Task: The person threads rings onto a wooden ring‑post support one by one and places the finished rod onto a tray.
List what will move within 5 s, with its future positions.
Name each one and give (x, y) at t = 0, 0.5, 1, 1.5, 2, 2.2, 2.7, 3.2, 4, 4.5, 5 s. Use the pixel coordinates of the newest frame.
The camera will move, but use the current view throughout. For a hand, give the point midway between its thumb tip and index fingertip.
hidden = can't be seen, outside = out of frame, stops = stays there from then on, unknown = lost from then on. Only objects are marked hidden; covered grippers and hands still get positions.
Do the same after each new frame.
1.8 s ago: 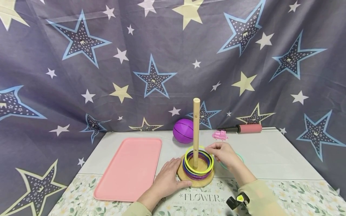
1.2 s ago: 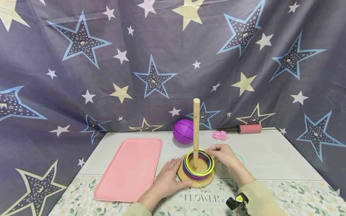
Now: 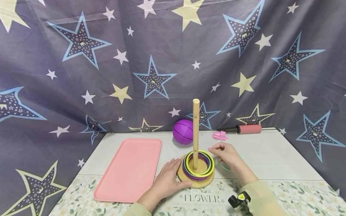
right hand: (206, 150) (218, 143) (229, 144) (234, 146) (238, 148) (239, 149) (239, 151) (238, 152) (238, 154) (236, 154) (236, 156)

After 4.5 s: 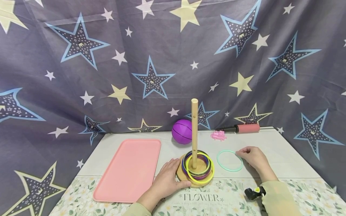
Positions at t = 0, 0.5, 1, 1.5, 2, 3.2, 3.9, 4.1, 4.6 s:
mint green plastic ring: (230, 161) (230, 161) (232, 162) (234, 161) (233, 155) (227, 138) (224, 133) (224, 129) (216, 120)
right hand: (235, 154) (234, 155) (235, 155) (236, 153) (236, 148) (228, 130) (226, 122) (225, 118) (220, 109)

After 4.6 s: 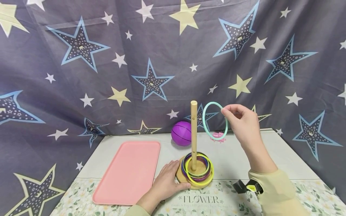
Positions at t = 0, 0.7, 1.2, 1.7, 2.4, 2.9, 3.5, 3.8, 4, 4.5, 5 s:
mint green plastic ring: (215, 121) (200, 115) (198, 116) (195, 124) (197, 138) (198, 144) (199, 152) (199, 156) (200, 160) (201, 165) (202, 167)
right hand: (219, 110) (207, 104) (205, 107) (202, 114) (202, 128) (203, 134) (203, 143) (202, 146) (201, 148) (201, 152) (202, 154)

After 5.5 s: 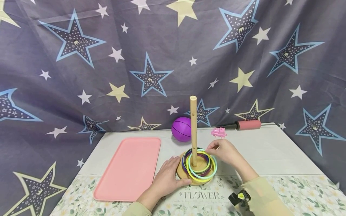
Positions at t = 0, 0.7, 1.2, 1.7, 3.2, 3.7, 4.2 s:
yellow plastic ring: (201, 167) (201, 167) (201, 167) (201, 167) (198, 166) (183, 162) (165, 159)
mint green plastic ring: (202, 164) (203, 165) (203, 165) (203, 165) (200, 164) (186, 161) (164, 159)
wooden ring post with round base: (195, 149) (195, 149) (195, 149) (195, 149) (192, 148) (180, 143) (164, 141)
left hand: (182, 168) (181, 166) (170, 161) (152, 153) (105, 165) (103, 169) (102, 170)
right hand: (203, 151) (201, 143) (194, 138) (190, 136) (184, 135) (172, 131) (154, 127)

